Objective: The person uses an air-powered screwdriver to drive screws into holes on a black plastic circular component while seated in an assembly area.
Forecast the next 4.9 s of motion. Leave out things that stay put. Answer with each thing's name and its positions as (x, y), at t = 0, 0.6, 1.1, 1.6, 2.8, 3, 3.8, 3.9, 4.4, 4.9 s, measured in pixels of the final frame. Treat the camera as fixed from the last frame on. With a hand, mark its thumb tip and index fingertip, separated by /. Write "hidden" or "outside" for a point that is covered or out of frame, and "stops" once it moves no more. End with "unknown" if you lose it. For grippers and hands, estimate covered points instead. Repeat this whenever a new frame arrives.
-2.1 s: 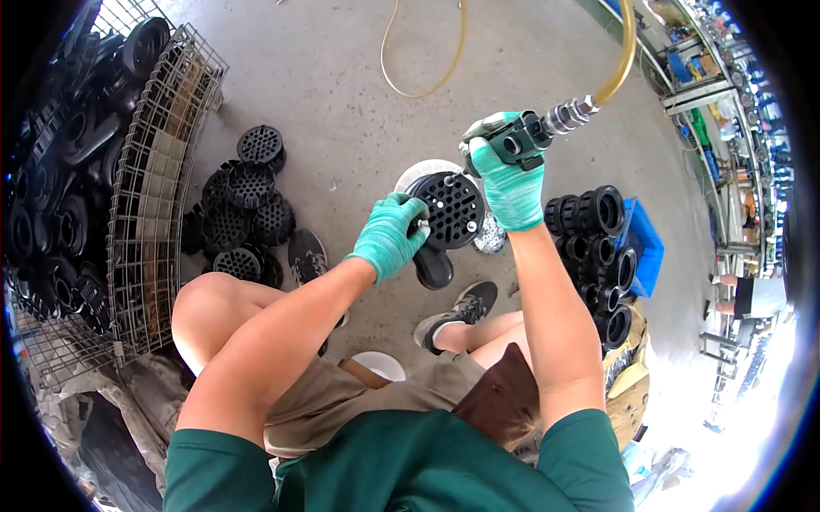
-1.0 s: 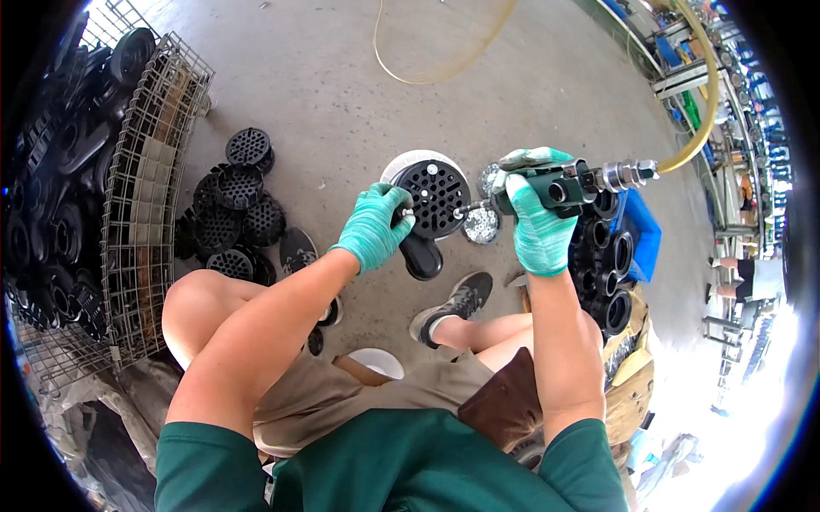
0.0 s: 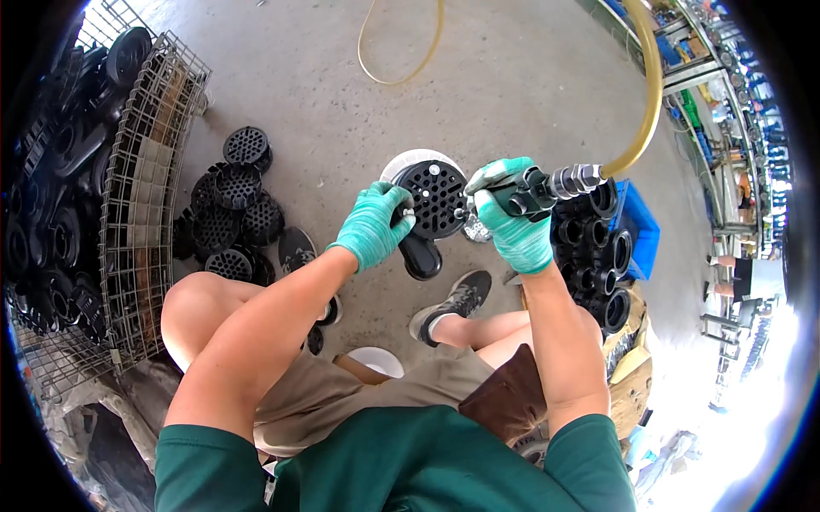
dark green pneumatic screwdriver: (528, 195) (530, 194) (522, 185) (465, 181) stops
black perforated plastic housing with spout: (429, 206) (430, 207) (422, 208) (408, 218) stops
left hand: (406, 217)/(405, 201) (406, 216)/(405, 201) (415, 235)/(408, 195) (418, 229)/(410, 192) (418, 233)/(411, 193) (418, 234)/(410, 194) (412, 223)/(407, 195) stops
right hand: (479, 196)/(492, 175) (480, 196)/(493, 173) (461, 186)/(481, 153) (415, 193)/(427, 166) (415, 194)/(422, 164) (414, 195)/(420, 168) (414, 193)/(419, 166) (414, 194)/(420, 167) (411, 196)/(417, 169) (414, 192)/(421, 162)

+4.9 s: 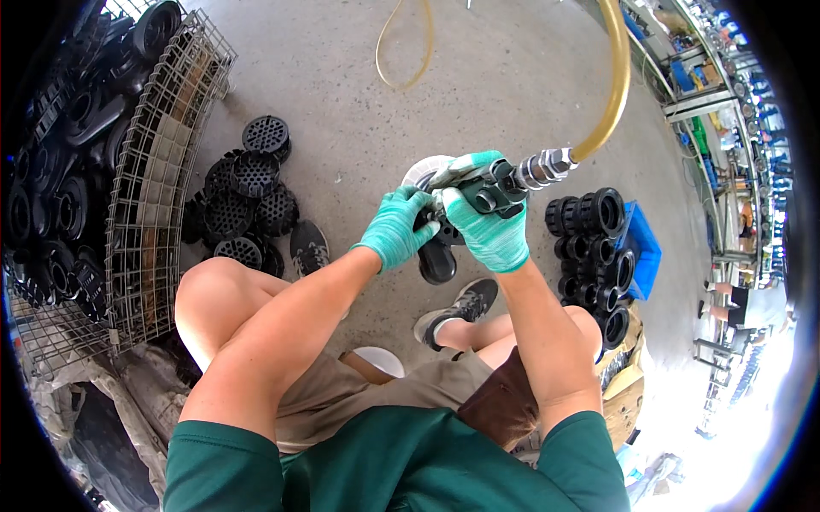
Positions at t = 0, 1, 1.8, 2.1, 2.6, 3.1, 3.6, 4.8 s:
dark green pneumatic screwdriver: (495, 189) (554, 184) (500, 184) (482, 190) (499, 172) (501, 179) (496, 178) (495, 183)
black perforated plastic housing with spout: (438, 221) (458, 215) (453, 227) (444, 244) (444, 244) (444, 244) (444, 244) (435, 226)
left hand: (433, 226)/(430, 201) (426, 217)/(431, 202) (421, 224)/(435, 197) (423, 182)/(428, 168) (519, 191)/(503, 102) (519, 195)/(501, 138) (519, 212)/(518, 130) (420, 235)/(430, 188)
right hand: (445, 195)/(456, 168) (499, 179)/(517, 149) (452, 186)/(464, 157) (438, 193)/(442, 178) (430, 198)/(440, 170) (469, 175)/(460, 153) (456, 180)/(456, 152) (448, 190)/(456, 163)

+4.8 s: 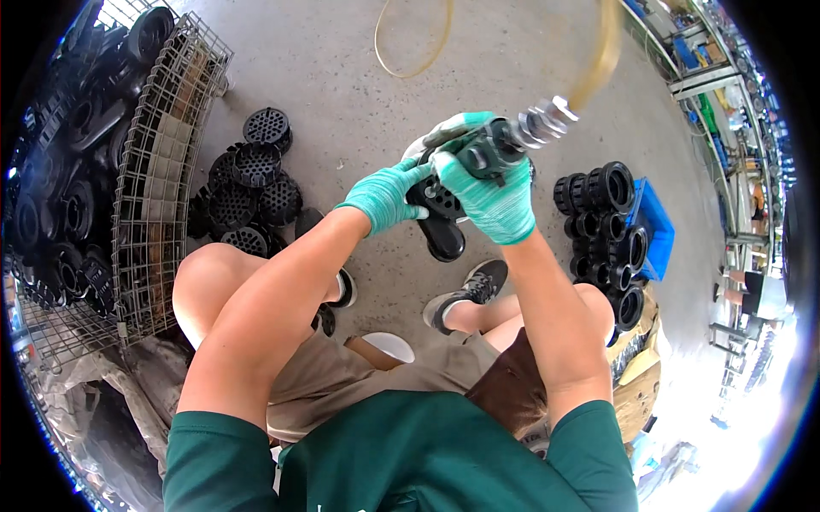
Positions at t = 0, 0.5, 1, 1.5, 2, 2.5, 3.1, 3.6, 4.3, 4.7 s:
dark green pneumatic screwdriver: (489, 151) (502, 151) (485, 159) (475, 157) (481, 157) (479, 157) (587, 150) (630, 145) (644, 157) (627, 143)
black perforated plastic housing with spout: (438, 205) (444, 204) (438, 210) (433, 210) (439, 210) (439, 209) (499, 190) (562, 208) stops
left hand: (423, 214)/(431, 167) (428, 209)/(444, 168) (430, 210)/(435, 175) (421, 205)/(424, 182) (431, 204)/(431, 178) (432, 199)/(437, 176) (421, 196)/(421, 191) (417, 179)/(407, 172) (408, 183)/(405, 181) (401, 194)/(396, 186)
right hand: (441, 161)/(447, 132) (450, 159)/(461, 128) (435, 172)/(439, 152) (433, 170)/(437, 148) (432, 174)/(437, 146) (431, 173)/(435, 141) (530, 149)/(546, 112) (586, 145)/(600, 114) (605, 150)/(615, 126) (590, 133)/(599, 111)

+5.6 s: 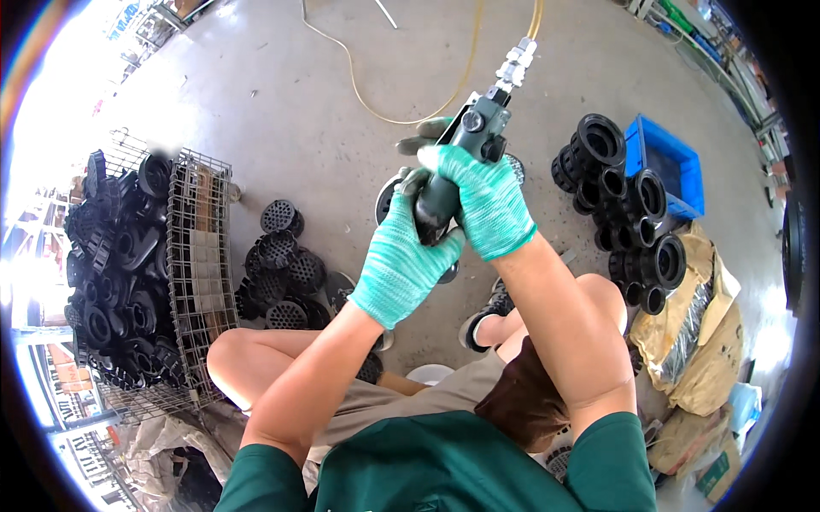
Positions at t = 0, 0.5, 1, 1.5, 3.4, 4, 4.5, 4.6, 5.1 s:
dark green pneumatic screwdriver: (459, 160) (414, 187) (406, 203) (425, 208) (629, 146) (615, 129) (583, 121) (573, 121) (573, 118)
left hand: (459, 228)/(432, 180) (434, 245)/(426, 219) (449, 274)/(442, 230) (446, 239)/(436, 170) (495, 175)/(491, 172) (473, 181)/(476, 173) (381, 213)/(385, 203) (383, 222)/(384, 216) (401, 238)/(399, 227)
right hand: (435, 155)/(426, 132) (374, 215)/(391, 193) (389, 235)/(399, 204) (404, 235)/(406, 192) (600, 153)/(603, 136) (627, 94)/(623, 94) (581, 80)/(577, 84) (582, 80)/(569, 81) (576, 77)/(566, 78)

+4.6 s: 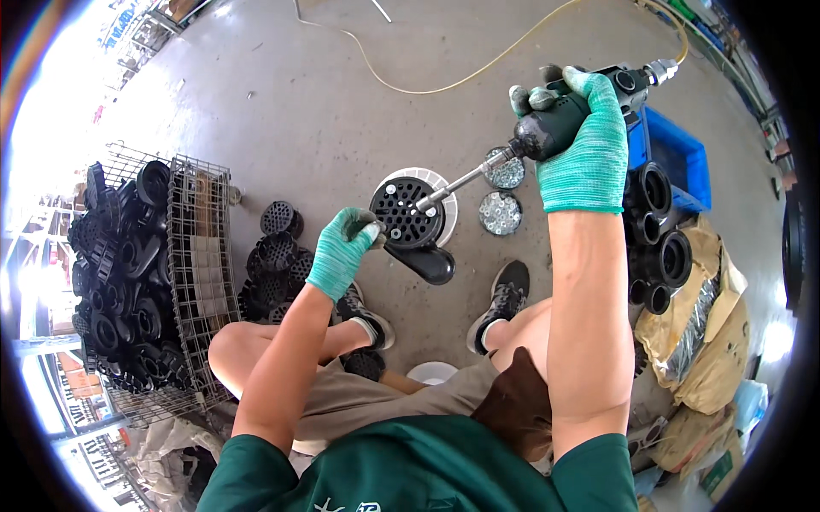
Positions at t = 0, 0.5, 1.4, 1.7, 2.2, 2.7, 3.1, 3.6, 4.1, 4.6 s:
dark green pneumatic screwdriver: (570, 118) (570, 114) (569, 117) (568, 118) (561, 119) (558, 117) (557, 116) (558, 118) (559, 119) (552, 127)
left hand: (378, 224)/(379, 217) (398, 238)/(395, 228) (391, 241)/(391, 230) (391, 241)/(392, 231) (390, 239)/(389, 228) (394, 241)/(390, 227) (390, 237)/(390, 227) (386, 237)/(387, 228) (394, 246)/(394, 236) (391, 241)/(384, 223)
right hand: (579, 72)/(565, 74) (572, 69)/(562, 70) (575, 71)/(564, 73) (574, 74)/(562, 75) (568, 70)/(556, 71) (558, 72)/(553, 74) (564, 71)/(553, 74) (564, 74)/(550, 81) (565, 74)/(551, 81) (553, 82)/(542, 84)

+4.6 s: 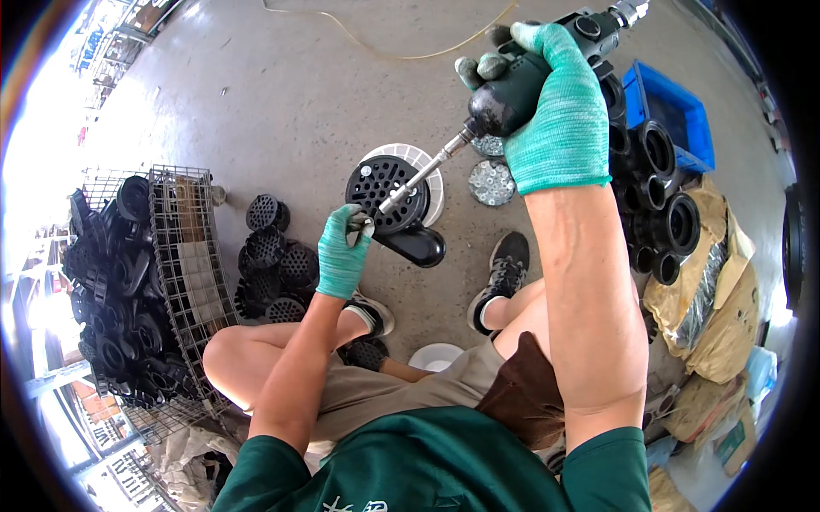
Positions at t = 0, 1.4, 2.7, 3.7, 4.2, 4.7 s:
dark green pneumatic screwdriver: (528, 83) (346, 180) (370, 169) (347, 201) (349, 192) (354, 190)
small silver screw: (365, 221) (383, 213) stops
left hand: (371, 226)/(360, 209) (394, 220)/(376, 198) (406, 226)/(373, 194) (410, 223)/(385, 187) (412, 229)/(377, 186) (413, 230)/(379, 186)
right hand: (521, 30)/(509, 35) (316, 201)/(312, 175) (337, 187)/(335, 157) (325, 219)/(312, 193) (326, 212)/(314, 190) (331, 209)/(317, 188)

